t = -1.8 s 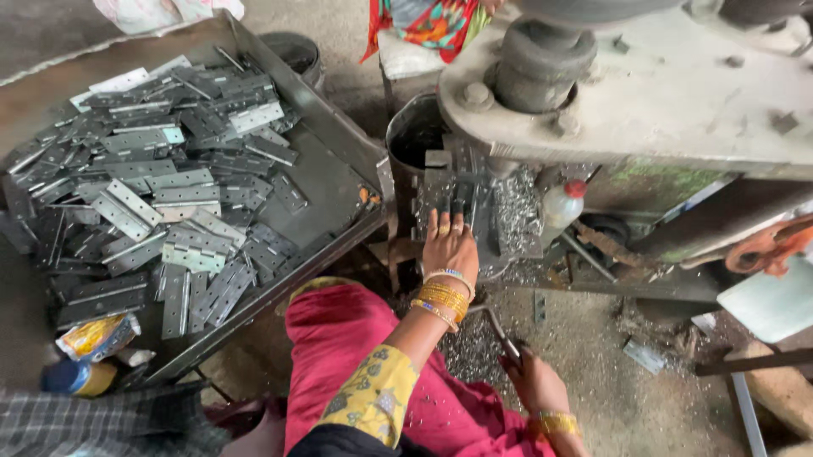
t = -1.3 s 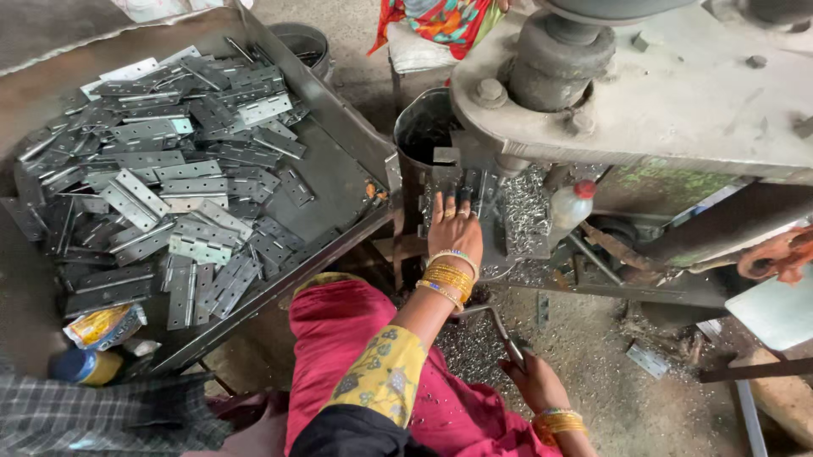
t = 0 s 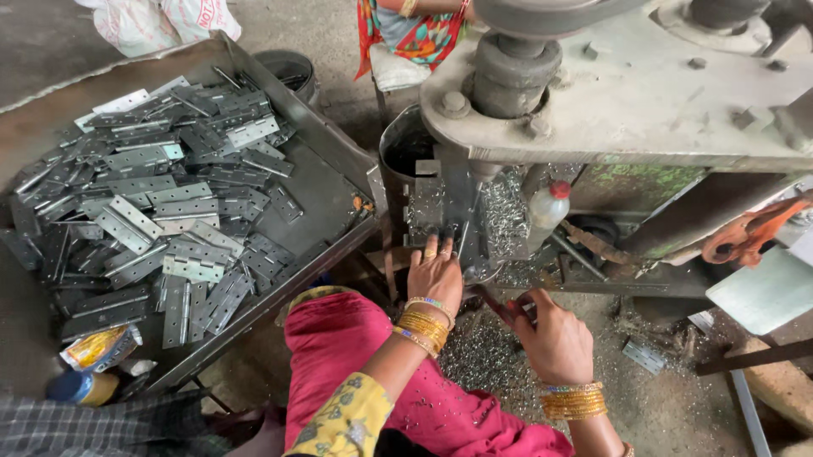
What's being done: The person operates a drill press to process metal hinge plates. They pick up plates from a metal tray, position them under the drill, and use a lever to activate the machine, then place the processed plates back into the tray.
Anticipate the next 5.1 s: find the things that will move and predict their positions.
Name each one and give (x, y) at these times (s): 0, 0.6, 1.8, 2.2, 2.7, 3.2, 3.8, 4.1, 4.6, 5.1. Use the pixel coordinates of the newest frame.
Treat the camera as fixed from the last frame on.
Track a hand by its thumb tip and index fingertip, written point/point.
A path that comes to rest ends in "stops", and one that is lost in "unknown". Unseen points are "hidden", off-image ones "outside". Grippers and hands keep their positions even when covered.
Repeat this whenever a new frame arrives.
drill press lever handle: (500, 311) (503, 335) (499, 338) (498, 340) (511, 315) (520, 325) (510, 315) (514, 318) (530, 348) (530, 348)
open steel hinge: (452, 234) (457, 226) (438, 197) (445, 184) hidden hidden hidden hidden hidden hidden
folded steel hinge: hidden hidden hidden hidden hidden hidden (291, 200) (360, 226) (521, 288) (518, 283)
left hand: (452, 271)/(453, 265) (456, 263)/(454, 255) (449, 251)/(452, 229) (460, 224)/(460, 210) (289, 242)/(296, 229) (289, 209)/(291, 197) (282, 222)/(281, 214) (370, 243)/(365, 221) (508, 302)/(507, 288) (514, 305)/(513, 292)
right hand: (519, 318)/(529, 309) (505, 348)/(519, 354) (500, 356)/(508, 353) (508, 362)/(514, 354) (547, 305)/(558, 300) (555, 312)/(561, 310) (543, 318)/(547, 303) (533, 320)/(541, 295) (537, 324)/(535, 289) (532, 325)/(532, 290)

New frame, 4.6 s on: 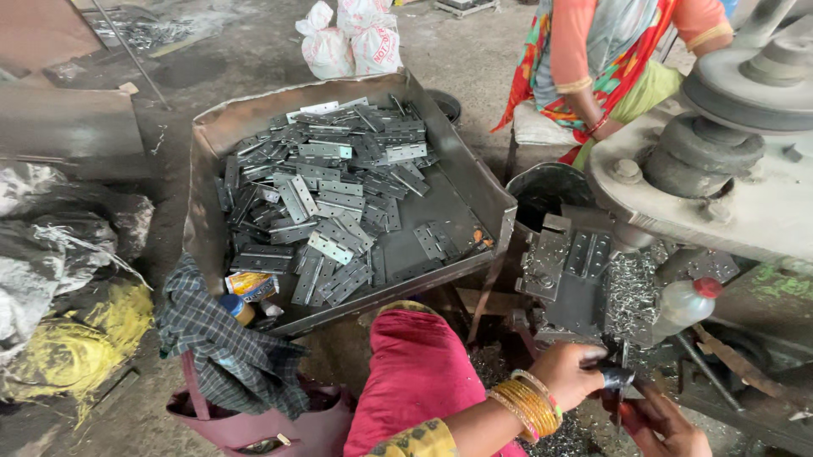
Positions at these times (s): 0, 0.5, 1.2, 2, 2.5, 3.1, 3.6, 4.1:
folded steel hinge: (620, 368) (617, 362) (634, 390) (619, 395) (612, 397) (622, 404) outside outside
dark steel hinge: hidden hidden hidden hidden hidden hidden (584, 405) (568, 453)
left hand: (605, 375)/(605, 362) (610, 381)/(610, 368) (632, 397)/(625, 388) (627, 396)/(627, 393) (620, 393)/(621, 398) (608, 379)/(592, 383) (563, 396)/(573, 386) (554, 447)/(560, 442)
right hand: (628, 414)/(634, 376) (622, 412)/(630, 376) (639, 420)/(632, 396) (622, 411)/(613, 421) (613, 418)/(611, 412) (635, 419)/(631, 392) (796, 383)/outside outside

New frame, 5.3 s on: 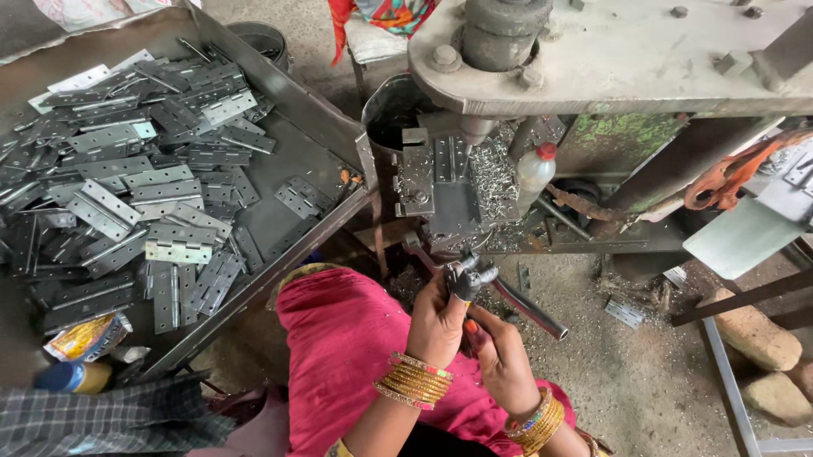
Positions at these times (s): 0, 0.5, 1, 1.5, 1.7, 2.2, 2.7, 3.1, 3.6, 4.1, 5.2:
drill press lever handle: (523, 306) (523, 306) (523, 306) (523, 306) (523, 306) (499, 284) (491, 289) (544, 325) (544, 325) (501, 296) (497, 309)
dark steel hinge: (465, 305) (459, 306) (457, 311) (452, 303) (454, 304) (451, 211) (450, 208) (449, 216) (449, 216) (449, 216) (439, 184)
left hand: (469, 281)/(475, 281) (456, 279)/(454, 283) (446, 279)/(452, 284) (420, 280)/(428, 296) (429, 289)/(422, 276) (454, 252)/(457, 234) (470, 289)/(468, 236) (468, 349)/(490, 294) (471, 342)/(483, 294) (451, 267)/(472, 258) (441, 215)/(439, 208)
right hand: (474, 325)/(462, 310) (469, 325)/(461, 312) (460, 331)/(452, 319) (492, 319)/(479, 310) (489, 320)/(480, 308) (511, 286)/(512, 270) (493, 305)/(493, 267) (467, 348)/(461, 342) (476, 357)/(481, 340) (496, 324)/(506, 285) (494, 325)/(506, 325)

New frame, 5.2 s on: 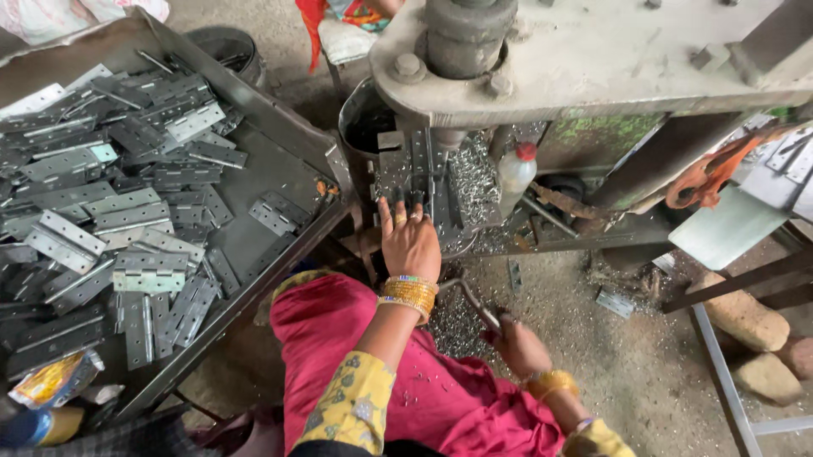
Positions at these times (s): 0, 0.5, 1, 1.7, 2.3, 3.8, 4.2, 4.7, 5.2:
dark steel hinge: (422, 197) (424, 195) (423, 182) (429, 176) (417, 192) (429, 213) (427, 205) (420, 200) (410, 173)
left hand: (425, 229)/(423, 222) (428, 214)/(428, 211) (423, 205)/(421, 203) (430, 203)/(427, 197) (428, 212)/(429, 200) (439, 235)/(428, 230) (429, 234)/(428, 224) (420, 221)/(421, 218) (423, 216)/(422, 213)
right hand: (483, 334)/(496, 333) (482, 335)/(497, 339) (486, 333)/(496, 326) (481, 341)/(499, 343) (487, 342)/(505, 342) (499, 310)/(509, 294) (484, 336)/(499, 335) stops

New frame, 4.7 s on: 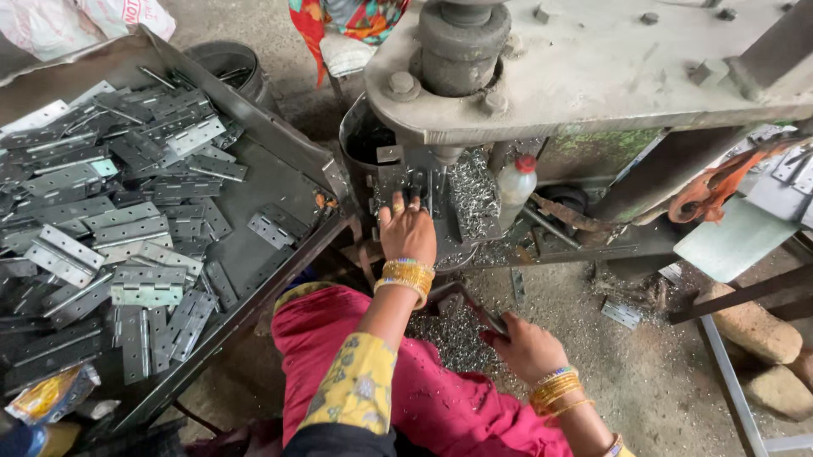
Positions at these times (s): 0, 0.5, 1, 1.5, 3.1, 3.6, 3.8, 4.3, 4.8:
drill press lever handle: (489, 319) (488, 306) (507, 307) (533, 307) (517, 282) (513, 280) (508, 280) (472, 283) (490, 288)
dark steel hinge: (418, 193) (407, 166) hidden hidden hidden hidden hidden hidden hidden
open steel hinge: (277, 226) (277, 226) (277, 226) (277, 226) hidden hidden hidden (397, 234) (433, 214)
left hand: (418, 216)/(420, 212) (421, 210)/(420, 207) (521, 333)/(519, 299) (527, 312)/(516, 313) unknown
right hand: (490, 333)/(505, 334) (491, 333)/(505, 328) (488, 334)/(500, 317) (540, 316)/(546, 312) (514, 284)/(532, 287) (510, 284)/(529, 283) (505, 283)/(524, 281) (481, 289)/(494, 282) (509, 308)/(522, 297)

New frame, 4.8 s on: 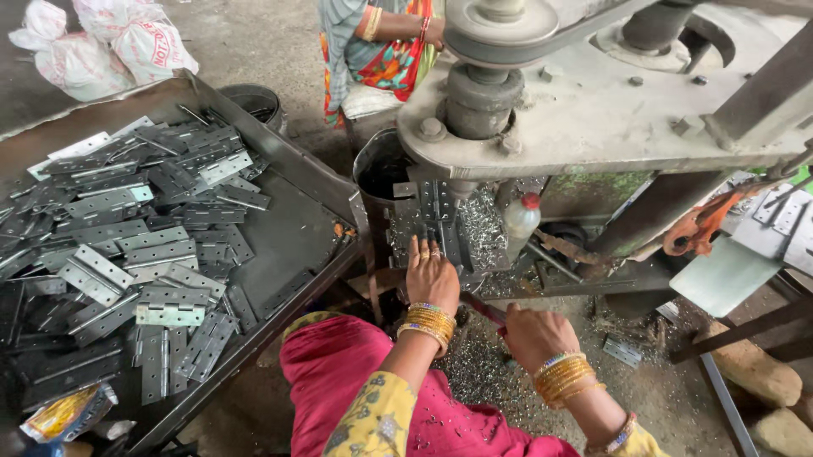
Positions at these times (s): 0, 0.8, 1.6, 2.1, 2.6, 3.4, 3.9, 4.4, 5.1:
drill press lever handle: (490, 312) (502, 347) (499, 346) (497, 333) (490, 356) (494, 316) (503, 307) (494, 309) (489, 313)
open steel hinge: (438, 241) (431, 225) (428, 214) (417, 209) (418, 212) (417, 225) (440, 229) (430, 241) (431, 232)
left hand: (446, 261)/(436, 249) (444, 259)/(439, 251) (436, 241)/(433, 236) (431, 242)/(432, 232) (432, 243)/(428, 233) (451, 268)/(431, 241) (474, 254)/(469, 249) (453, 281)/(447, 264) (438, 251)/(432, 245)
right hand: (508, 331)/(520, 322) (503, 363)/(514, 363) (496, 358)/(511, 359) (491, 350)/(506, 350) (487, 366)/(501, 368) (515, 324)/(521, 299) (515, 298)/(527, 288) (515, 313)/(525, 288) (504, 325)/(518, 320)

